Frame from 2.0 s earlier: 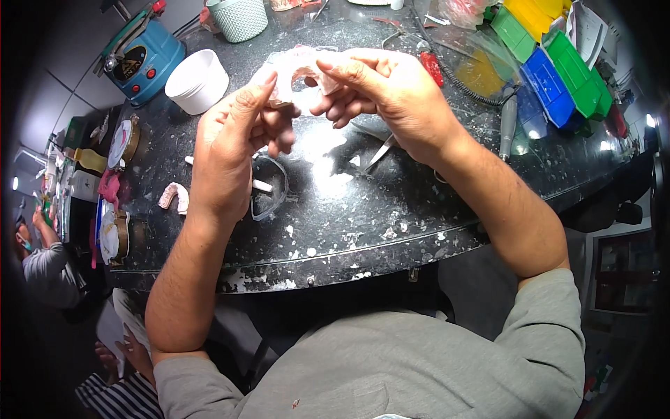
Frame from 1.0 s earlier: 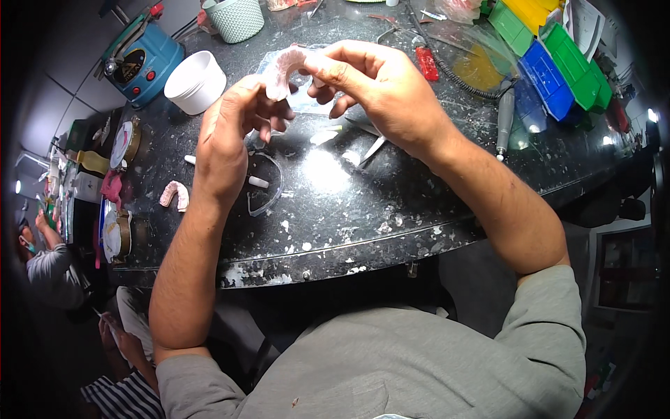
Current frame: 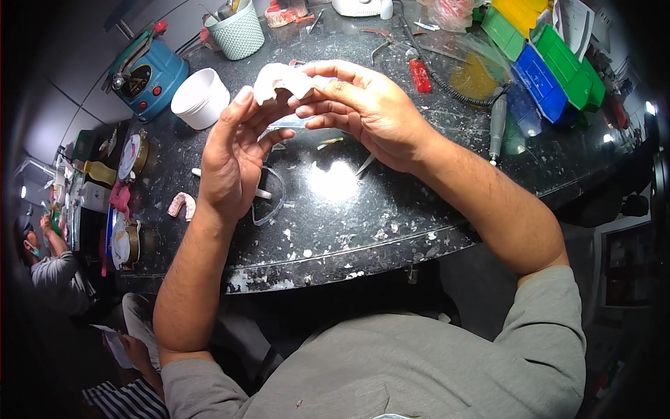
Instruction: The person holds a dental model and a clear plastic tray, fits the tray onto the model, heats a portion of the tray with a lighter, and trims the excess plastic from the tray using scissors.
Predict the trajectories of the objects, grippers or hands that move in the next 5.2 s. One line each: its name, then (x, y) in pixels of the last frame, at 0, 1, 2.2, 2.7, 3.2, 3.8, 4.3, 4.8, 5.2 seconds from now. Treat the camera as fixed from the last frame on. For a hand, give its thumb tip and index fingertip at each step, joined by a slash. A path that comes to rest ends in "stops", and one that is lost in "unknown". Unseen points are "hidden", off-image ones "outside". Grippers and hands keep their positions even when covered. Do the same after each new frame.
horseshoe-shaped dental model with clear tray: (281, 79) (266, 84) (246, 92) (277, 109) (300, 92) (275, 82) (264, 75) (269, 83) (285, 94)
left hand: (237, 95)/(273, 82) (222, 82)/(272, 89) (196, 92)/(263, 72) (241, 112)/(292, 82) (294, 132)/(293, 77) (232, 92)/(284, 82) (245, 93)/(266, 75) (284, 108)/(253, 74) (301, 125)/(271, 85)
right hand: (323, 73)/(303, 76) (327, 60)/(331, 81) (315, 79)/(315, 83) (306, 103)/(303, 84) (318, 84)/(312, 74) (329, 47)/(334, 79) (335, 58)/(326, 58) (306, 96)/(299, 86) (303, 108)/(292, 101)

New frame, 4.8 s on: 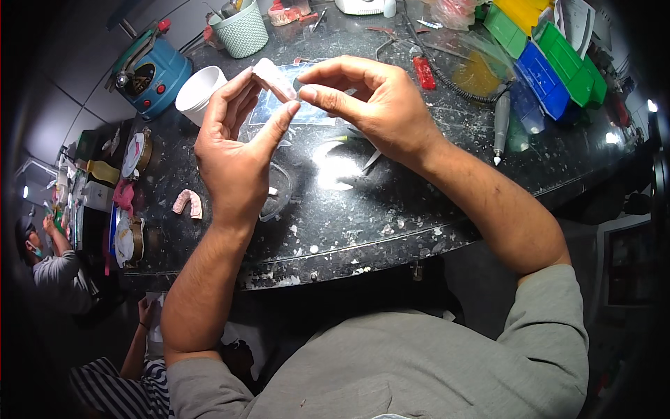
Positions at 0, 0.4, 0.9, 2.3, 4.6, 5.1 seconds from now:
horseshoe-shaped dental model with clear tray: (274, 80) (291, 90) (291, 95) (289, 91) (202, 74) (202, 70)
translucent blue plastic sheet with cutout: (296, 95) (296, 95) (296, 95) (296, 95) outside outside
left hand: (290, 104)/(259, 72) (306, 121)/(276, 82) (308, 118)/(282, 92) (303, 118)/(274, 85) (177, 88)/(203, 74) (176, 81)/(204, 66)
right hand: (312, 93)/(305, 83) (309, 104)/(298, 97) (310, 98)/(302, 105) (321, 92)/(316, 55) outside outside

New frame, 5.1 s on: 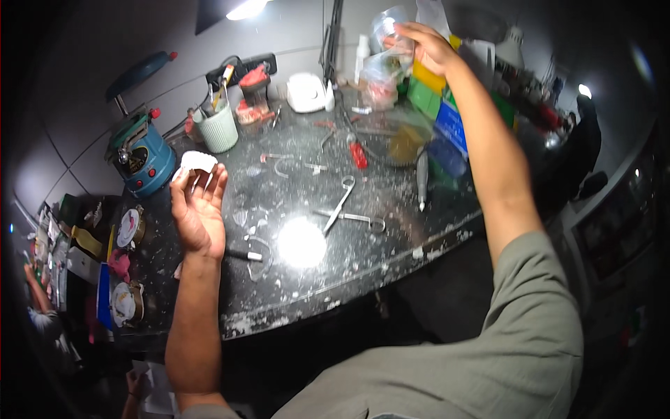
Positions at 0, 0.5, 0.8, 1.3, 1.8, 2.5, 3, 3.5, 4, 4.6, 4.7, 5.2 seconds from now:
horseshoe-shaped dental model with clear tray: (199, 161) (202, 159) (205, 159) (208, 158) (211, 157) stops
translucent blue plastic sheet with cutout: (387, 44) (368, 44) (364, 39) (372, 17) (374, 23) (361, 47) (354, 40) (350, 38) (351, 39) (369, 17) stops
left hand: (181, 168)/(199, 158) (182, 169)/(201, 158) (185, 170)/(204, 160) (187, 169)/(206, 160) (188, 171)/(209, 160) (189, 171)/(210, 160) (190, 170)/(210, 159) (190, 170)/(211, 159) stops
right hand: (399, 37)/(397, 38) (389, 22)/(376, 19) (387, 23)/(376, 18) (394, 29)/(385, 26) (406, 10)/(395, 5) (381, 33)/(369, 31) (376, 28)/(361, 28) (376, 25)/(359, 27) (377, 26)/(360, 28) outside outside outside

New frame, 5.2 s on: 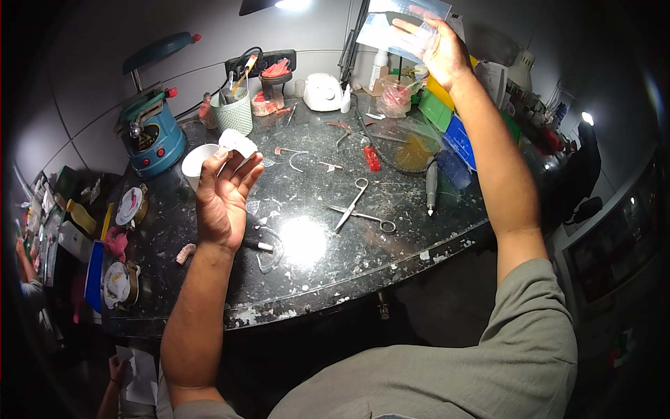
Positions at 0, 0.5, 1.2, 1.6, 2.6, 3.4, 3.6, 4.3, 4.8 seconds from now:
horseshoe-shaped dental model with clear tray: (238, 142) (238, 142) (238, 142) (237, 140) (235, 135) (239, 143) (244, 145) (288, 169) (288, 166)
translucent blue plastic sheet with cutout: (401, 25) (399, 24) (398, 21) (401, 16) (366, 101) (359, 145) stops
right hand: (416, 12)/(396, 6) (413, 14)/(392, 11) (426, 9)/(395, 8) outside (362, 103)/(361, 93) (385, 371)/(355, 360) (361, 192)/(348, 173) (302, 168)/(298, 152) (298, 171)/(294, 150)

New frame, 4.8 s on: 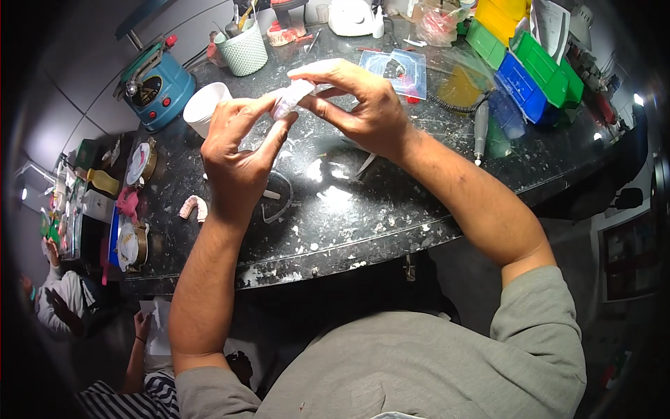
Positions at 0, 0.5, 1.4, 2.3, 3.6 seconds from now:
horseshoe-shaped dental model with clear tray: (292, 97) (286, 99) (301, 119) (301, 120) (293, 104)
left hand: (282, 121)/(280, 94) (275, 117)/(285, 89) (286, 120)/(285, 94) (296, 116)/(292, 99) (283, 106)/(293, 128)
right hand: (306, 103)/(299, 77) (307, 114)/(294, 82) (312, 84)/(293, 102) (297, 92)/(293, 112) (304, 104)/(317, 118)

